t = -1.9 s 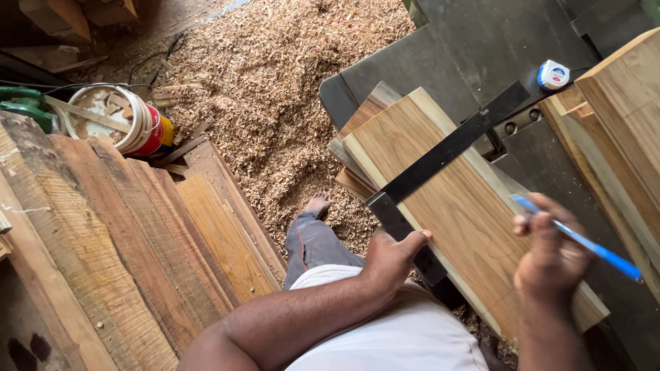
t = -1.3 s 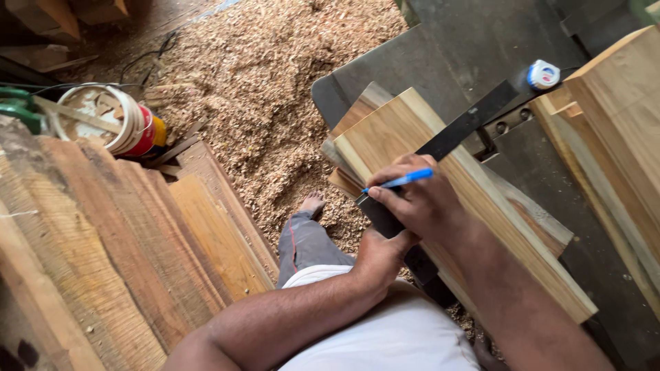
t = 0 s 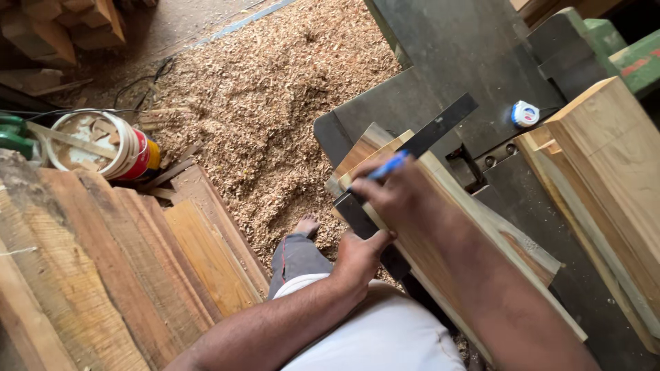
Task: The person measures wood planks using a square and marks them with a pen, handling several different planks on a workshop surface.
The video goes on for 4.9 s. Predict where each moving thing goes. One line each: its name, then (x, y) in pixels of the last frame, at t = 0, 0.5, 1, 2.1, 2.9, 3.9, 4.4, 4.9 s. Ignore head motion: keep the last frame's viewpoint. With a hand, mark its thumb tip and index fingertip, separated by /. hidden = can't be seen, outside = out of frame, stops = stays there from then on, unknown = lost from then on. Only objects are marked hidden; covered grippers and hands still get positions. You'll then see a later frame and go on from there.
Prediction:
black metal try square: (407, 153) (384, 173) (391, 173) (467, 220) (503, 266) (512, 280) (513, 278) (496, 272)
blue ballpoint pen: (384, 168) (425, 139) (504, 275) hidden outside (547, 370) (569, 292) outside
light tan planed plank: (456, 242) (456, 242) (466, 249) outside hidden outside stops
reddish plank with grey edges: (368, 144) (368, 144) (368, 144) (368, 144) (550, 271) (571, 261) stops
left hand: (392, 233)/(390, 234) (395, 230)/(391, 231) (372, 225)/(375, 227) (396, 278)/(398, 258) (424, 279)/(441, 260) (425, 279)/(445, 264) (426, 280)/(444, 264) (415, 272)/(432, 255)
right hand: (362, 180)/(361, 173) (396, 141)/(398, 140) (479, 281)/(512, 242) outside/(565, 365) (539, 356)/(561, 354) (534, 337)/(529, 330) (557, 278)/(560, 271) outside/(530, 358)

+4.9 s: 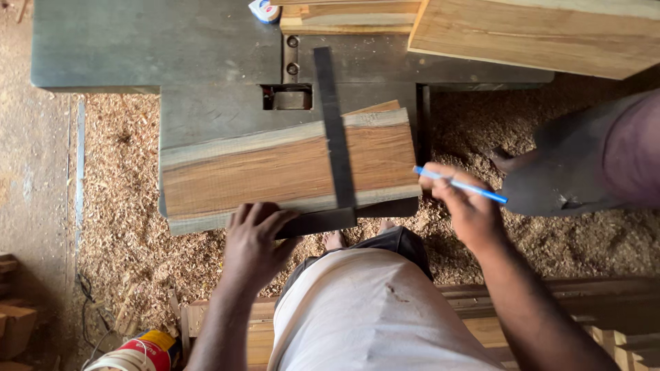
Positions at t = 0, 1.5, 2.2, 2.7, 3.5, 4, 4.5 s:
black metal try square: (339, 160) (380, 149) (280, 197) (238, 188) (224, 196) (228, 212) (241, 192)
blue ballpoint pen: (461, 185) (416, 122) (420, 128) (307, 144) (261, 180) (187, 174) (263, 165)
reddish plank with grey edges: (289, 171) (289, 171) (289, 171) (238, 211) (249, 217) (249, 217) (257, 213)
left hand: (302, 236)/(296, 212) (345, 232)/(340, 207) (292, 273)/(283, 254) (302, 231)/(303, 230) (277, 229)/(279, 224) (277, 233)/(278, 227) (291, 228)/(290, 221)
right hand: (428, 188)/(416, 178) (396, 123)/(392, 118) (389, 143)/(387, 141) (283, 153)/(272, 131) (245, 198)/(238, 195) (193, 203)/(197, 196) (241, 175)/(234, 155)

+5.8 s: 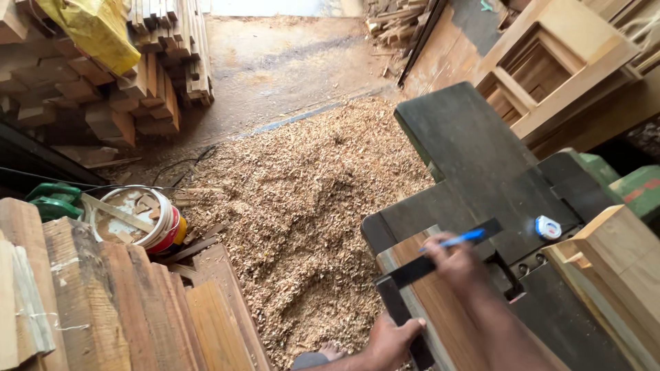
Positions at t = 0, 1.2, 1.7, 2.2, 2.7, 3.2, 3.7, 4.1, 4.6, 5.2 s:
black metal try square: (415, 271) (273, 283) (265, 301) (253, 305) (259, 285) (378, 206) outside outside outside outside
blue ballpoint pen: (456, 240) (451, 178) (435, 213) (408, 217) (496, 164) outside outside outside outside outside
reddish plank with grey edges: (449, 319) (478, 285) (443, 266) (431, 277) (508, 255) (588, 369) outside stops
left hand: (421, 318)/(421, 308) (280, 279)/(284, 283) (284, 293)/(283, 297) (271, 297)/(272, 302) (272, 283)/(276, 285) (378, 270)/(375, 240) outside/(477, 367) outside/(501, 365) outside/(501, 370) outside/(501, 370)
right hand: (433, 240)/(433, 241) (431, 209)/(473, 164) (406, 236)/(453, 193) (385, 248)/(410, 190) (438, 222)/(488, 166) outside outside outside outside outside

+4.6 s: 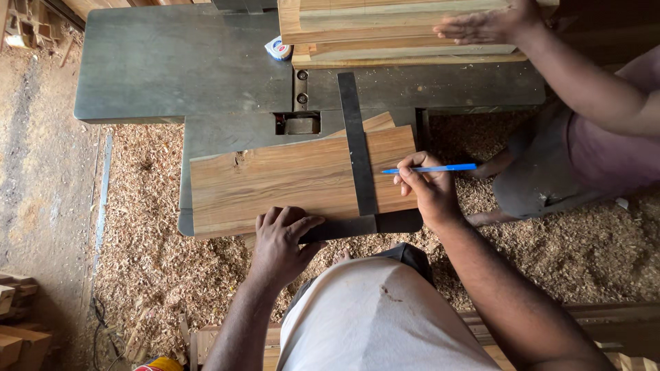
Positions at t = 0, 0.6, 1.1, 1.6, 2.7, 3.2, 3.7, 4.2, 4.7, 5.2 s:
black metal try square: (360, 167) (362, 169) (361, 168) (355, 170) (393, 162) (393, 161) (381, 164) (279, 204) (263, 209) (253, 208)
blue ballpoint pen: (431, 169) (417, 150) (404, 210) (417, 127) (449, 156) (444, 197) (440, 166) (326, 149) (344, 163) (293, 190)
brown grained plank with knot: (304, 183) (304, 183) (304, 183) (304, 183) (304, 183) (304, 183) (304, 183) (297, 187) (311, 199) (281, 221)
left hand: (324, 244)/(320, 218) (324, 246)/(319, 219) (322, 243)/(317, 218) (316, 244)/(312, 219) (355, 239)/(350, 213) (357, 235)/(352, 212) (350, 237)/(341, 216) (325, 261)/(320, 254) (307, 241)/(316, 239) (298, 241)/(305, 237)
right hand: (404, 169)/(402, 170) (396, 147)/(389, 141) (386, 203)/(386, 208) (396, 126)/(394, 114) (434, 149)/(425, 145) (424, 189)/(420, 194) (415, 171)/(415, 171) (312, 155)/(307, 140) (330, 167)/(320, 154) (278, 202)/(273, 198)

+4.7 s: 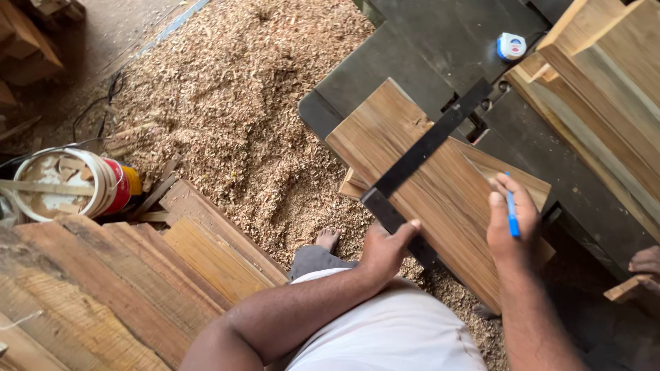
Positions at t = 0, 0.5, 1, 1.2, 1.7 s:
black metal try square: (407, 165) (405, 157) (419, 142) (399, 158) (399, 158)
blue ballpoint pen: (510, 206) (476, 187) (393, 170) (444, 102) (436, 89)
left hand: (416, 224)/(415, 227) (413, 217)/(412, 219) (411, 216)/(408, 214) stops
right hand: (496, 197)/(499, 179) (451, 181)/(449, 174) (372, 177)/(374, 170) (410, 121)/(414, 121) (409, 109)/(413, 110)

